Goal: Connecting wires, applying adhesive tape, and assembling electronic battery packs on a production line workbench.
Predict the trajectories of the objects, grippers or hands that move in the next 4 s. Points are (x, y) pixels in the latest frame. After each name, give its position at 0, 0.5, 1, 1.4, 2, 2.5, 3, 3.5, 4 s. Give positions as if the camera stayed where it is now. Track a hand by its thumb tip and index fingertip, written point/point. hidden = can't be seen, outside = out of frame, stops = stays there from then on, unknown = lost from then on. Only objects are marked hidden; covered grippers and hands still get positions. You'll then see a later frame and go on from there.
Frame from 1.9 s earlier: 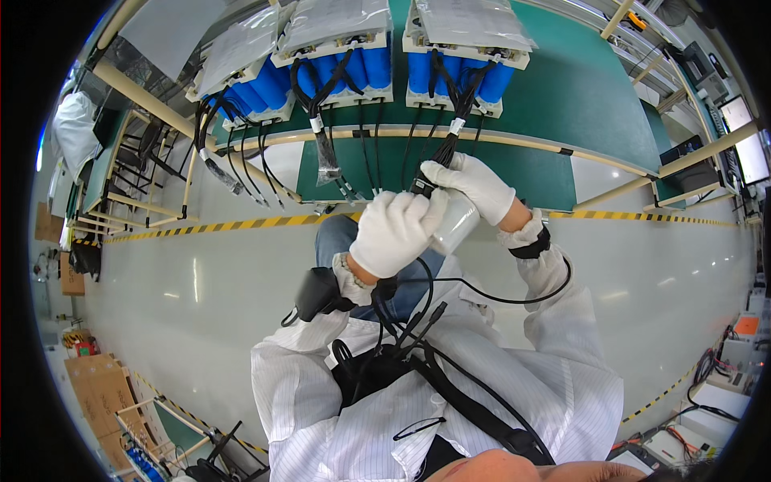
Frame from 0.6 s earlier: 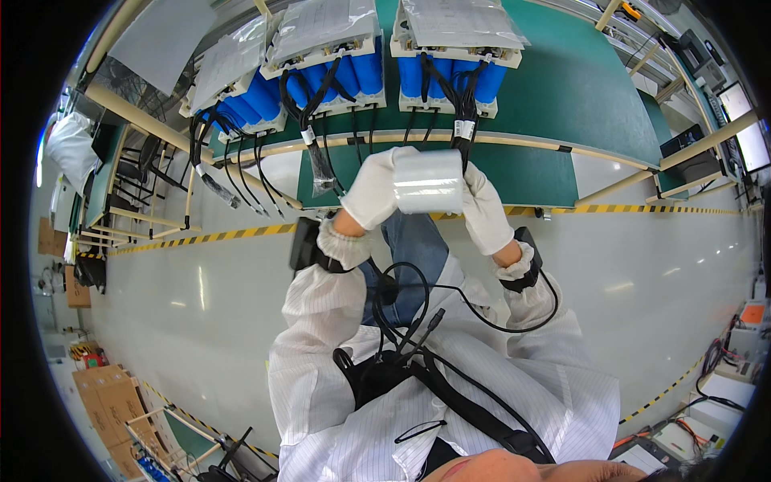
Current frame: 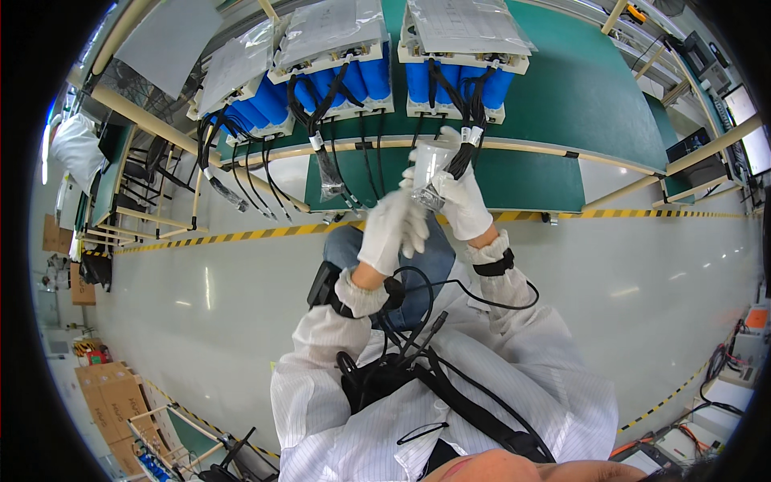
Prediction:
roll of clear wrapping film: (434, 163) (463, 182) (456, 181) (409, 164) (474, 180) (454, 192) (402, 167) (418, 171) (466, 166)
thick black cable bundle with white label: (460, 161) (439, 170) (458, 147) (440, 175) (451, 166) (446, 151) (436, 176) (444, 168) (451, 169)
left hand: (404, 190)/(418, 216) (415, 170)/(431, 187) (448, 201)/(444, 165) (431, 192)/(432, 175) (438, 187)/(432, 190) (448, 208)/(425, 156) (404, 185)/(429, 173) (422, 186)/(439, 200) (450, 189)/(433, 167)
right hand: (440, 182)/(437, 131) (479, 182)/(474, 163) (448, 191)/(491, 153) (466, 146)/(410, 135) (482, 176)/(475, 149) (438, 201)/(480, 165) (454, 152)/(402, 138) (451, 171)/(425, 147) (450, 183)/(454, 149)

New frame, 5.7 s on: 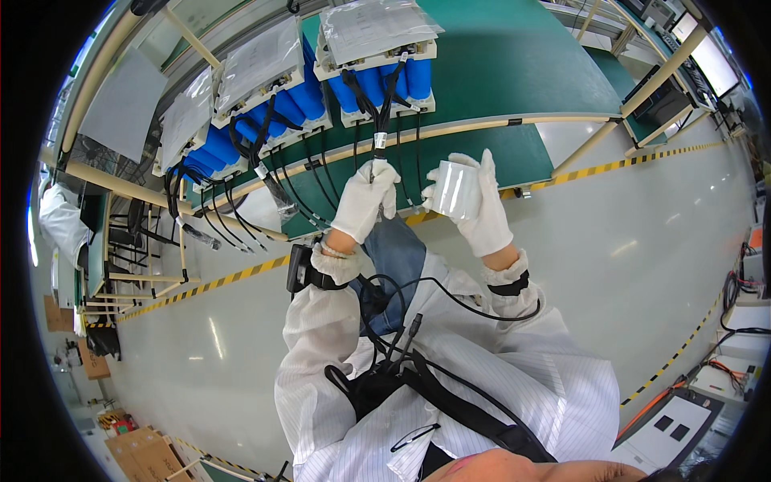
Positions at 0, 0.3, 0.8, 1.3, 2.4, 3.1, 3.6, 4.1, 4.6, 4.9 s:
roll of clear wrapping film: (455, 189) (453, 197) (447, 193) outside (384, 22) (363, 24) stops
left hand: (392, 172)/(396, 177) (397, 175)/(396, 188) (413, 227)/(420, 227) (298, 168)/(328, 181) (414, 212)/(422, 222) (340, 182)/(360, 164) (312, 109)/(357, 113) (557, 216)/(547, 237) (686, 256)/(687, 245) (719, 243)/(713, 224)

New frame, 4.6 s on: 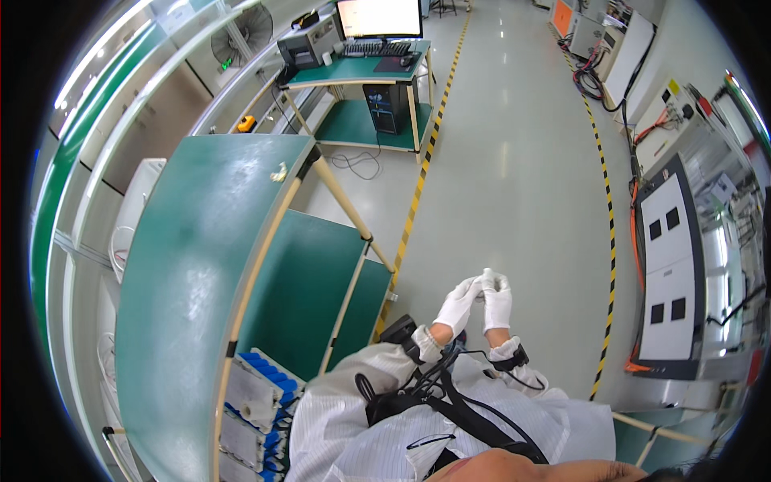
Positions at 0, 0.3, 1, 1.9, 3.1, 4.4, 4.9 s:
small bunch of yellow rubber bands: hidden hidden hidden hidden (293, 22) (282, 44) (285, 42)
left hand: (479, 293)/(478, 275) (510, 205)/(495, 190) (388, 74)/(394, 74) (285, 44)/(292, 47) (289, 27)/(289, 26) (286, 40)/(290, 41) (287, 40)/(292, 40)
right hand: (489, 271)/(483, 278) (504, 214)/(501, 218) (383, 64)/(382, 61) (315, 23)/(317, 20) (291, 20)/(292, 23) (314, 19)/(317, 18) (316, 15)/(318, 16)

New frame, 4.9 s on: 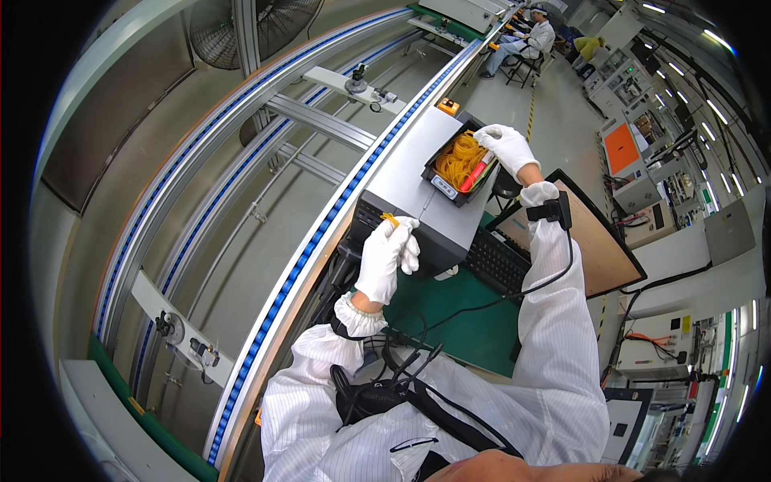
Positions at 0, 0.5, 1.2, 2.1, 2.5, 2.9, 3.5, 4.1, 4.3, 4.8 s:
small bunch of yellow rubber bands: (390, 219) (422, 229) (615, 413) (537, 314) (425, 229) (459, 250) (610, 425) outside outside outside
single yellow rubber band: hidden (500, 182) (612, 416) (550, 328) (440, 241) (470, 268) (600, 435) outside outside outside
left hand: (404, 224)/(414, 227) (438, 241)/(446, 241) (604, 417)/(601, 418) (540, 327)/(538, 323) (446, 237)/(444, 237) (477, 259)/(475, 258) (599, 431)/(597, 431) outside outside outside
right hand: (479, 138)/(478, 137) (519, 184)/(510, 182) (617, 422)/(614, 418) (559, 335)/(557, 327) (499, 199)/(496, 194) (517, 186)/(511, 181) (599, 441)/(597, 437) outside outside outside

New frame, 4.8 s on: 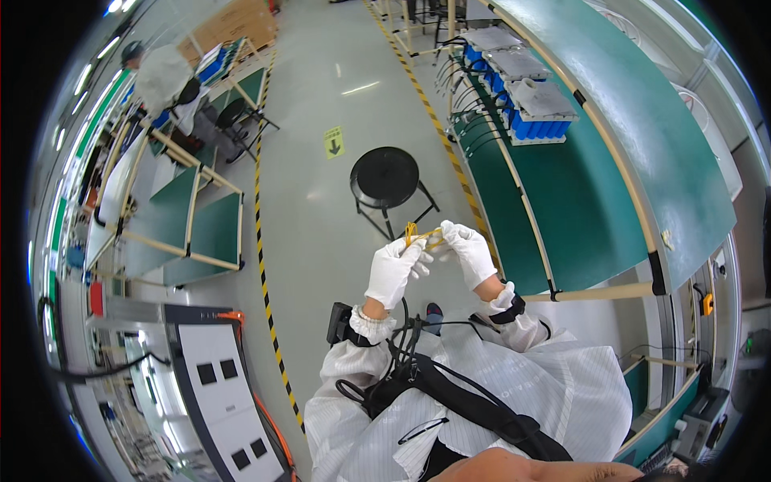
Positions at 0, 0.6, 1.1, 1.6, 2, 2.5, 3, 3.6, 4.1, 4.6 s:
small bunch of yellow rubber bands: (411, 233) (405, 110) (469, 69) (484, 69) (486, 57) (490, 71) (497, 59) (507, 66) stops
single yellow rubber band: (431, 237) (421, 126) (478, 85) (485, 80) (493, 89) (490, 84) (493, 89) (478, 89) (438, 102) hidden
left hand: (419, 244)/(426, 242) (406, 117)/(416, 122) (467, 76)/(469, 85) (482, 72)/(483, 78) (487, 63)/(488, 70) (486, 77)/(483, 82) (498, 64)/(500, 70) (477, 69)/(481, 74) (434, 100)/(431, 105) (456, 112)/(460, 113)
right hand: (444, 228)/(435, 237) (435, 125)/(428, 129) (487, 89)/(481, 92) (496, 81)/(488, 82) (499, 92)/(495, 91) (496, 87)/(493, 88) (499, 90)/(495, 92) (486, 92)/(480, 93) (436, 100)/(433, 102) (473, 130)/(487, 138)

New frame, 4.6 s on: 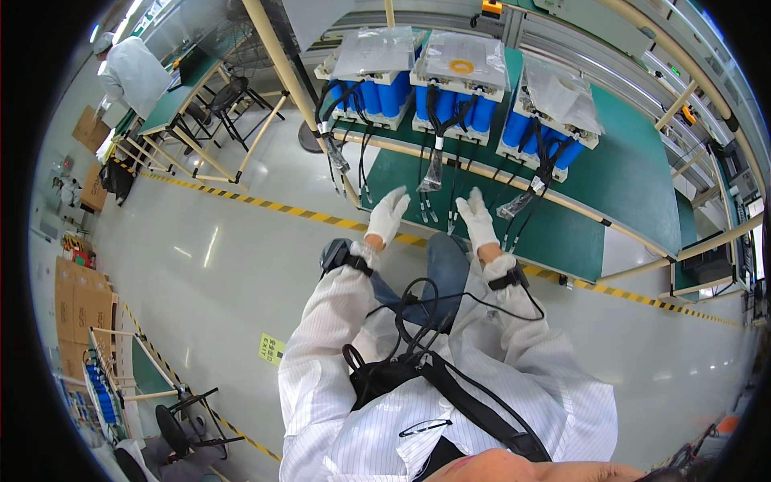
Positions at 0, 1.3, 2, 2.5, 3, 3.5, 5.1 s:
thin black wires with metal connectors: (437, 218) (436, 194) (451, 218) (441, 201) (425, 214) (434, 215) (425, 205)
left hand: (413, 198)/(411, 191) (439, 194)/(444, 200) (396, 169)/(408, 180) (431, 183)/(440, 172) (409, 206)/(423, 205) (436, 182)/(441, 185) (424, 194)/(426, 195)
right hand: (463, 200)/(475, 189) (443, 174)/(434, 182) (447, 192)/(448, 200) (446, 195)/(443, 194) (443, 193)/(442, 183) (453, 193)/(447, 191) (439, 198)/(435, 188)

